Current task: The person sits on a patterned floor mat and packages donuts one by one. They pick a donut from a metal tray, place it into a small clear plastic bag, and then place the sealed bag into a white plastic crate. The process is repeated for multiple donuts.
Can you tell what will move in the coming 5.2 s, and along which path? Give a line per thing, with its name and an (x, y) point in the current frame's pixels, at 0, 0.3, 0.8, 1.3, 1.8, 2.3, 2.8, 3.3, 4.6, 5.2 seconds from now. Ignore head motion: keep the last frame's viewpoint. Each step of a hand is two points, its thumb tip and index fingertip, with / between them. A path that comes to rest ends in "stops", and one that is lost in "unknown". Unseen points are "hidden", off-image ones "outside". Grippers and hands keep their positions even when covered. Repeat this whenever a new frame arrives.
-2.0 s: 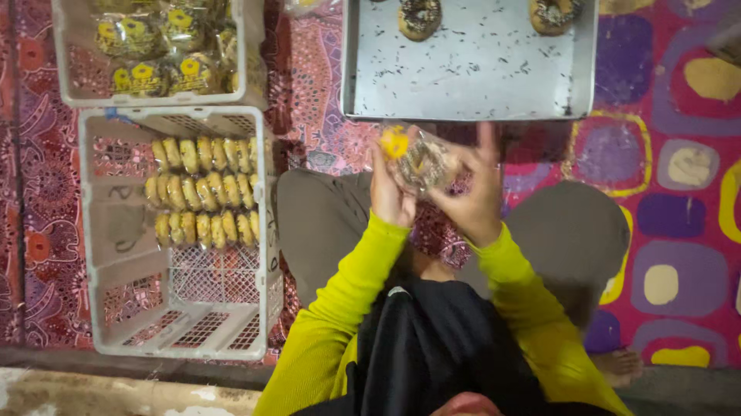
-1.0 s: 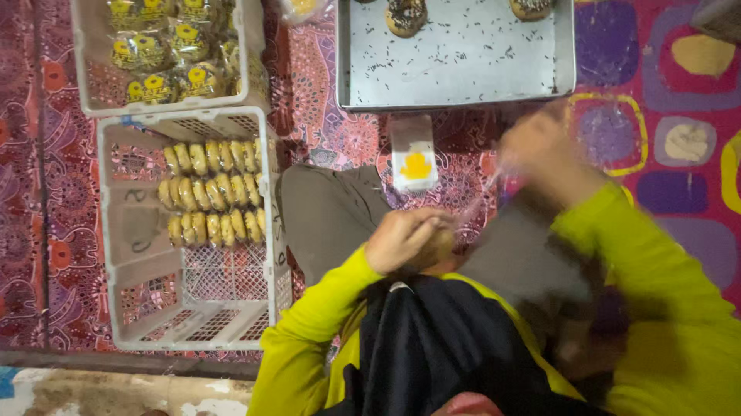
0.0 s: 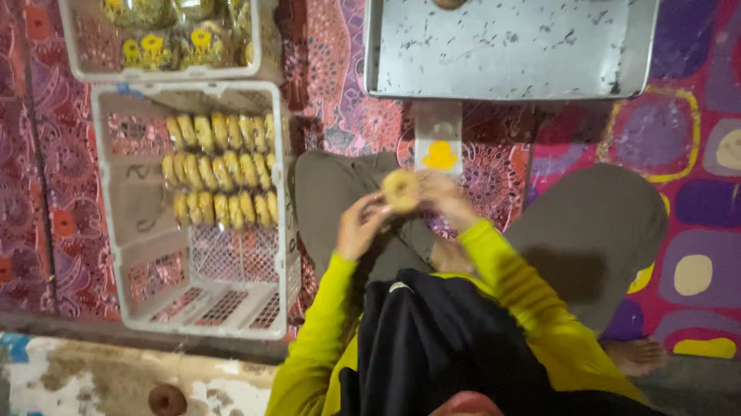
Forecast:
chocolate sprinkle donut: (401, 191) (503, 119) (503, 126) (503, 126) (503, 126) (503, 126) (503, 126) (503, 126) hidden hidden
chocolate sprinkle donut: hidden hidden hidden outside (457, 180) (457, 164) (469, 264) (435, 248) (514, 132) (514, 132)
chocolate sprinkle donut: (449, 2) (449, 2) (449, 2) (449, 2) (449, 2) (449, 2) (449, 2) (449, 2) (449, 2) (470, 67)
clear bag with yellow logo: (401, 191) (503, 119) (503, 126) (503, 126) (503, 126) (503, 126) (503, 126) (503, 126) hidden hidden
clear bag with yellow logo: (439, 143) (439, 143) (435, 142) (390, 145) (435, 133) (461, 163) (474, 269) (437, 253) (514, 132) (514, 132)
clear bag with yellow logo: hidden hidden hidden (440, 154) (440, 154) (440, 154) (440, 154) (440, 154) (438, 157) (383, 125)
left hand: (385, 213)/(379, 197) (427, 163)/(416, 115) (414, 138)/(387, 115) (360, 125)/(384, 113) (408, 111)/(429, 91) (448, 163)/(448, 134) (466, 238)/(476, 232) (405, 211)/(415, 209) (403, 140)/(391, 124) (352, 116)/(380, 94)
right hand: (422, 185)/(420, 173) (484, 129)/(489, 130) (426, 162)/(419, 147) outside (478, 171)/(467, 150) (481, 178)/(488, 156) (505, 213)/(508, 199) (442, 207)/(432, 206) (422, 168)/(422, 144) (451, 98)/(510, 24)

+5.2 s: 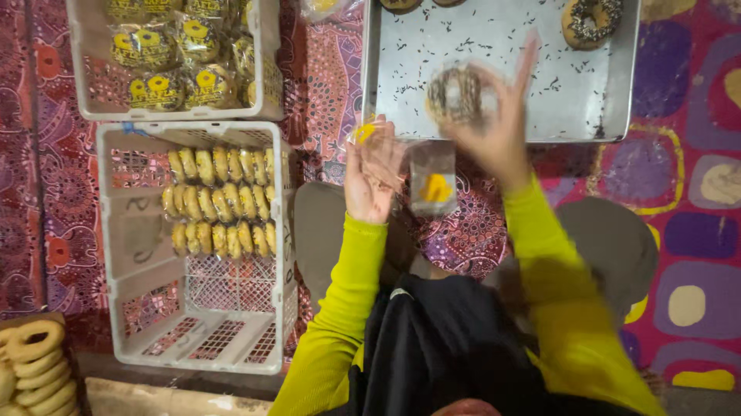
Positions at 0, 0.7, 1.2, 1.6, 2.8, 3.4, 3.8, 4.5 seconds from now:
chocolate sprinkle donut: hidden hidden hidden hidden hidden (484, 165) (305, 284) hidden
chocolate sprinkle donut: (504, 155) (504, 155) (504, 155) (504, 155) (504, 155) (493, 161) (299, 279) (274, 277)
chocolate sprinkle donut: (455, 97) (449, 193) (474, 287) (487, 297) (356, 233) (491, 156) (294, 272) (262, 276)
clear bag with yellow logo: hidden hidden hidden hidden hidden (484, 165) (305, 284) hidden
clear bag with yellow logo: (504, 155) (504, 155) (504, 155) (504, 155) (504, 155) (493, 161) (299, 279) (274, 277)
clear bag with yellow logo: (375, 150) (448, 189) (477, 284) (489, 296) (354, 235) (492, 156) (294, 272) (262, 276)
left hand: (346, 142)/(373, 121) (426, 175)/(438, 164) (460, 258)/(474, 255) (471, 271)/(485, 263) (341, 252)/(337, 247) (481, 157)/(453, 147) (316, 292)/(289, 269) (299, 246)/(276, 230)
right hand: (438, 125)/(491, 58) (473, 204)/(477, 187) (522, 252)/(527, 240) (508, 274)/(505, 256) (381, 234)/(381, 232) (492, 165)/(498, 147) (429, 259)/(417, 231) (506, 221)/(503, 209)

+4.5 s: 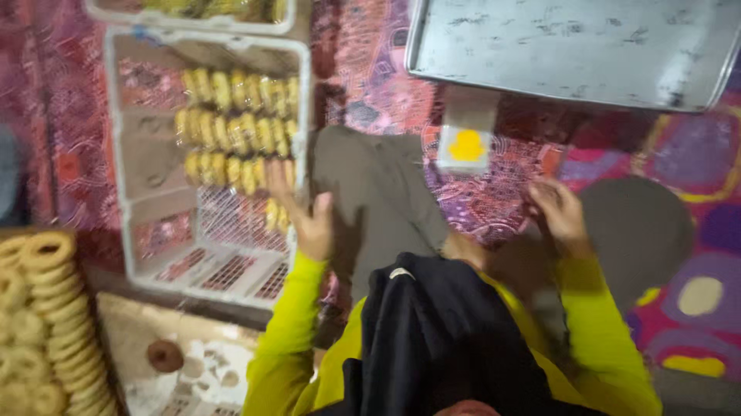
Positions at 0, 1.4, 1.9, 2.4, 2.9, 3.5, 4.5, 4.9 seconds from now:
chocolate sprinkle donut: hidden outside (494, 138) (475, 162) (505, 259) (436, 230) (547, 123) (547, 123)
clear bag with yellow logo: (467, 135) (368, 109) (448, 105) (472, 153) (508, 260) (436, 235) (547, 123) (547, 123)
left hand: (314, 191)/(292, 171) (342, 90)/(366, 82) (411, 85)/(437, 67) (469, 142)/(465, 120) (488, 224)/(497, 212) (400, 187)/(408, 186) (446, 153)/(448, 100) (447, 150)/(447, 92)
right hand: (533, 191)/(532, 178) outside (498, 163)/(610, 84) (506, 177)/(552, 150) (534, 206)/(542, 196) (449, 176)/(433, 179) (427, 123)/(432, 121) (437, 122)/(442, 125)

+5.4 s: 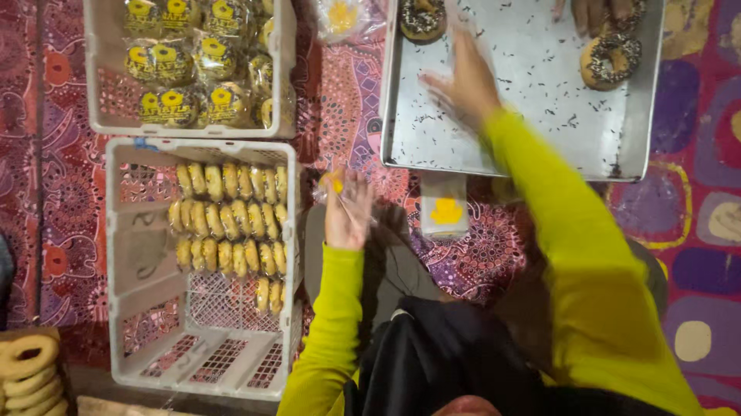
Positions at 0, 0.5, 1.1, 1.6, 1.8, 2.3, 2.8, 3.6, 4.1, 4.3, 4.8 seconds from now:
chocolate sprinkle donut: (423, 18) (466, 202) (481, 247) (487, 356) (486, 342) (377, 308) (391, 253) (528, 192) stops
chocolate sprinkle donut: (610, 60) (610, 60) (610, 60) (610, 60) (610, 60) (610, 60) (610, 60) (610, 60) (607, 56) (629, 111) (465, 223)
clear bag with yellow logo: (345, 199) (408, 171) (475, 240) (486, 351) (485, 342) (378, 309) (389, 255) (528, 192) stops
clear bag with yellow logo: (445, 205) (445, 205) (445, 205) (445, 205) (445, 205) (445, 205) (445, 205) (451, 207) (425, 206) (443, 187) (456, 205)
left hand: (324, 179)/(343, 167) (386, 161)/(403, 145) (452, 217)/(460, 204) (480, 333)/(484, 331) (430, 276)/(477, 270) (337, 290)/(340, 289) (368, 264)/(365, 253) (429, 195)/(413, 168) (399, 188)/(417, 180) (416, 174)/(439, 162) (460, 209)/(445, 184)
right hand: (426, 85)/(450, 36) (469, 219)/(566, 153) (487, 234)/(485, 223) (516, 311)/(514, 294) (466, 327)/(461, 313) (382, 265)/(375, 259) (395, 250)/(397, 237) (440, 187)/(436, 179) (592, 87)/(639, 25) (581, 149)/(718, 59) (479, 251)/(552, 200)

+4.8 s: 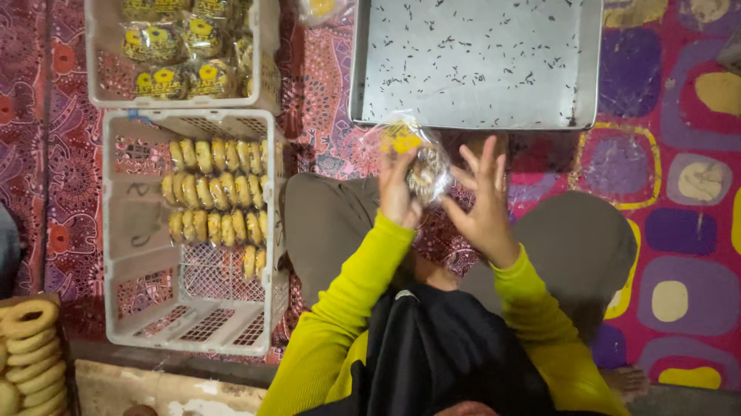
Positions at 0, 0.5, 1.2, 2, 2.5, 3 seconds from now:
chocolate sprinkle donut: hidden hidden hidden hidden (445, 187) (224, 281)
chocolate sprinkle donut: (485, 146) (485, 146) (485, 146) (485, 146) (440, 179) (203, 285)
chocolate sprinkle donut: (424, 174) (435, 211) (392, 251) (432, 180) (437, 173) (198, 279)
clear bag with yellow logo: hidden hidden hidden hidden (445, 187) (224, 281)
clear bag with yellow logo: (485, 146) (485, 146) (485, 146) (485, 146) (440, 179) (203, 285)
clear bag with yellow logo: (410, 153) (434, 204) (395, 252) (432, 182) (438, 174) (197, 279)
left hand: (417, 159)/(404, 140) (414, 184)/(421, 172) (350, 229)/(393, 210) (420, 203)/(415, 190) (451, 182)/(418, 166) (232, 280)/(183, 265)
right hand: (433, 192)/(485, 129) (440, 182)/(433, 175) (396, 253)/(388, 229) (440, 181)/(441, 173) (457, 180)/(456, 159) (416, 225)/(405, 217)

